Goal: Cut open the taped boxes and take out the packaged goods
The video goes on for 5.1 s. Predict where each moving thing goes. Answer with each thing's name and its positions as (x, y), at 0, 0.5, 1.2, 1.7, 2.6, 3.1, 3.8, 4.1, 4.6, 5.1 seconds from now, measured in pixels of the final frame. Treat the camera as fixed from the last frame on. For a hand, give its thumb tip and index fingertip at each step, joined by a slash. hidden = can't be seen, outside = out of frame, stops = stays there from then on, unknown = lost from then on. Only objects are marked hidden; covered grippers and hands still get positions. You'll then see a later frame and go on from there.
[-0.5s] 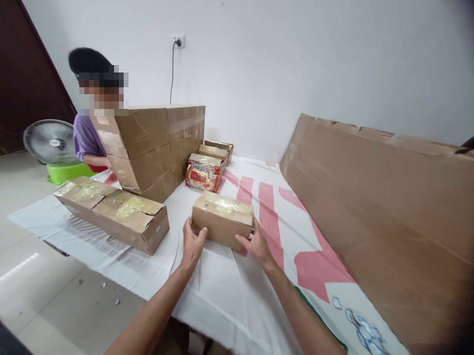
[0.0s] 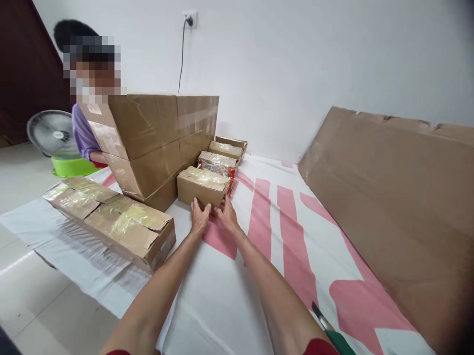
small taped cardboard box: (133, 232) (133, 232) (207, 282) (250, 311) (247, 311) (244, 309) (249, 310) (248, 308) (247, 319) (247, 286)
green-handled knife: (333, 335) (333, 335) (333, 335) (338, 346) (264, 302) (264, 302) (334, 350) outside stops
red snack packet: hidden hidden hidden hidden hidden hidden hidden hidden (238, 338) (235, 306)
left hand: (209, 204)/(194, 195) (195, 253)/(192, 239) (148, 309)/(143, 279) (222, 306)/(222, 289) (211, 297)/(223, 285) (207, 299)/(222, 285) (202, 311)/(198, 285) (204, 315)/(200, 294) (202, 334)/(195, 339) (205, 331)/(198, 301)
right hand: (215, 208)/(221, 191) (194, 219)/(198, 205) (244, 308)/(224, 252) outside/(335, 333) (276, 319)/(278, 317) (276, 318)/(280, 320) outside/(332, 339) outside/(316, 339) outside/(261, 338) (259, 314)/(246, 288)

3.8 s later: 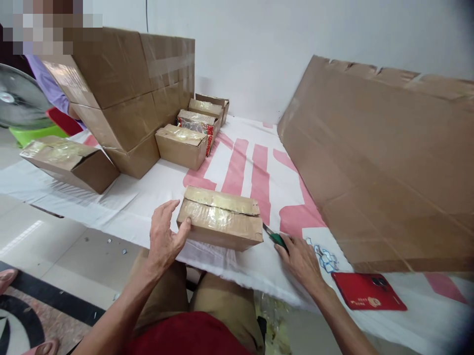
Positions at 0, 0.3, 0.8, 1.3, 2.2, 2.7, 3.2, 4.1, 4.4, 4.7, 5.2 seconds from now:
small taped cardboard box: (221, 218) (220, 217) (218, 221) (222, 208) (235, 185) stops
green-handled knife: (277, 239) (290, 249) stops
red snack packet: hidden hidden (208, 222) (211, 216) (258, 172) (200, 238) (202, 196) (203, 90) (153, 132) (160, 148) (177, 160)
left hand: (186, 215)/(182, 202) (187, 216)/(184, 207) (186, 226)/(182, 230) (189, 227)/(184, 214) (208, 200)/(198, 179) unknown
right hand: (279, 241)/(278, 234) (261, 228)/(260, 222) (234, 231)/(224, 223) (227, 218)/(220, 207) (272, 169)/(268, 164) (257, 180)/(235, 173) (237, 195)/(236, 173) (255, 81)/(268, 67) (168, 135)/(169, 130) (172, 150)/(173, 148) (186, 164)/(190, 162)

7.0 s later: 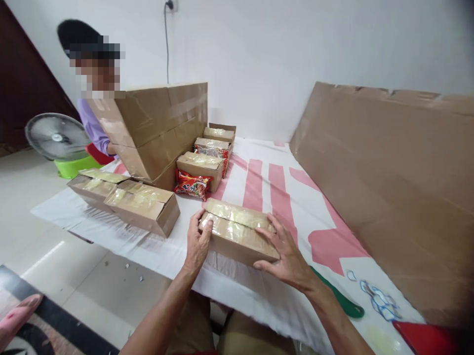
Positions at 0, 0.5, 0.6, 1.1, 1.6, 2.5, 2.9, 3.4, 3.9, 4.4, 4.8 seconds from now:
small taped cardboard box: (236, 232) (218, 208) (214, 203) (205, 197) (204, 193) (202, 181) (208, 172) stops
small taped cardboard box: (143, 207) (143, 207) (143, 207) (143, 207) (143, 207) (143, 207) (143, 207) (143, 207) (149, 210) (233, 240) (236, 241)
green-handled knife: (337, 294) (337, 294) (337, 294) (337, 294) (337, 294) (337, 294) (337, 294) hidden hidden hidden (312, 272)
left hand: (209, 221)/(204, 211) (192, 214)/(185, 205) (196, 218)/(185, 208) (205, 222)/(190, 210) (209, 212)/(190, 201) (211, 198)/(194, 193) (215, 184)/(200, 180) (200, 220)/(194, 203) (128, 218)/(112, 214) (197, 241)/(197, 229) (205, 243)/(203, 232)
right hand: (254, 258)/(255, 229) (233, 217)/(234, 200) (229, 209)/(229, 194) (219, 199)/(218, 185) (215, 201)/(215, 187) (215, 195)/(223, 180) (223, 196)/(225, 187) (206, 195)/(210, 186) (168, 221)/(161, 193) (261, 266)/(260, 227) (301, 267)/(301, 255)

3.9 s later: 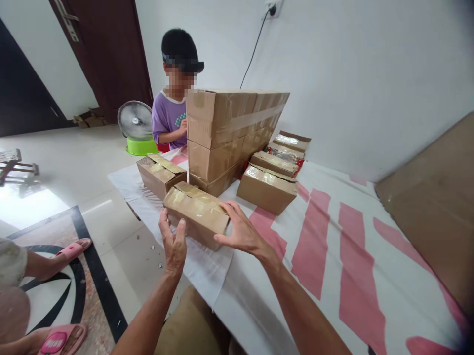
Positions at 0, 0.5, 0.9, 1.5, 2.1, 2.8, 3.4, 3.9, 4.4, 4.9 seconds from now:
small taped cardboard box: (196, 214) (292, 299) (298, 303) (311, 312) (300, 312) (306, 306) (309, 313) (310, 310) (311, 303) (312, 302)
green-handled knife: hidden hidden outside outside (292, 279) (341, 335) outside outside stops
green and white drink carton: hidden hidden hidden hidden hidden hidden hidden (309, 328) (289, 307) (329, 300)
left hand: (180, 218)/(166, 207) (250, 281)/(247, 262) (259, 288)/(253, 268) (274, 281)/(275, 259) (267, 280)/(271, 258) (267, 281)/(269, 258) (269, 292)/(258, 265) (267, 312)/(256, 306) (266, 310)/(258, 279) (278, 308)/(262, 264)
right hand: (216, 237)/(216, 203) outside/(341, 303) outside outside (311, 295)/(303, 296) unknown

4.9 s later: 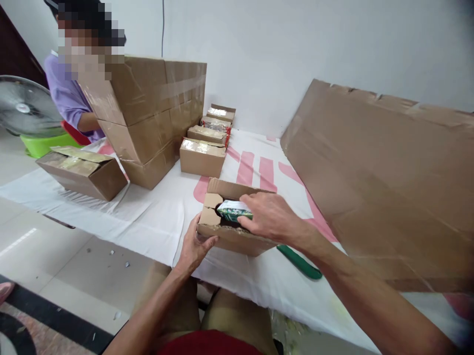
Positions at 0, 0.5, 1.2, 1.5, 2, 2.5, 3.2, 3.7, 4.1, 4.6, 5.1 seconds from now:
small taped cardboard box: (237, 222) (257, 199) (257, 199) (257, 199) (257, 199) (257, 199) (257, 199) (257, 199) (257, 199) (257, 199) (254, 204)
green and white drink carton: (234, 211) (281, 236) (229, 214) (232, 158) (174, 204) (198, 175) stops
left hand: (216, 235)/(204, 213) (227, 216)/(215, 193) (207, 215)/(201, 190) (204, 166)/(195, 140) (161, 208)/(159, 194) (190, 177)/(189, 171) (191, 177)/(190, 170) (186, 174)/(183, 165) (185, 171)/(180, 161) (199, 197)/(200, 188) (235, 193)/(230, 194)
right hand: (243, 214)/(245, 210) (287, 223)/(269, 226) (249, 225)/(251, 201) (255, 173)/(261, 150) (190, 212)/(191, 197) (206, 183)/(210, 174) (206, 179)/(218, 170) (205, 179)/(216, 171) (204, 178)/(216, 170) (209, 231)/(200, 218) (278, 214)/(283, 205)

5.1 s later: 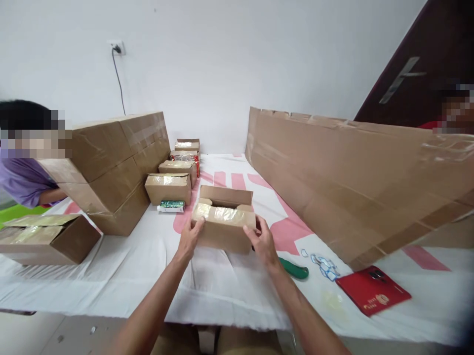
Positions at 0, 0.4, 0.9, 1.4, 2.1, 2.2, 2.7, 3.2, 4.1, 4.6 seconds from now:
small taped cardboard box: (224, 220) (204, 256) (204, 261) (170, 209) (158, 211) stops
small taped cardboard box: (48, 240) (48, 240) (48, 240) (48, 240) (48, 240) (48, 240) (48, 240) (106, 244) (203, 262) (208, 263)
green-handled knife: (293, 268) (293, 268) (293, 268) (293, 268) (293, 268) (293, 268) (293, 268) (293, 268) (264, 256) (264, 245)
left hand: (204, 215)/(203, 217) (176, 268)/(174, 260) (173, 269)/(173, 258) (131, 231)/(137, 221) (145, 217)/(141, 215) (153, 218)/(142, 214) (107, 271)/(98, 264) (79, 273)/(71, 269) (164, 262)/(165, 249) (170, 262)/(172, 250)
right hand: (244, 224)/(249, 213) (234, 243)/(241, 218) (231, 274)/(230, 238) (203, 229)/(210, 190) (175, 214)/(183, 193) (178, 212)/(187, 192) (185, 229)/(187, 222) (118, 259)/(125, 219) (267, 260)/(261, 253) (266, 248)/(256, 240)

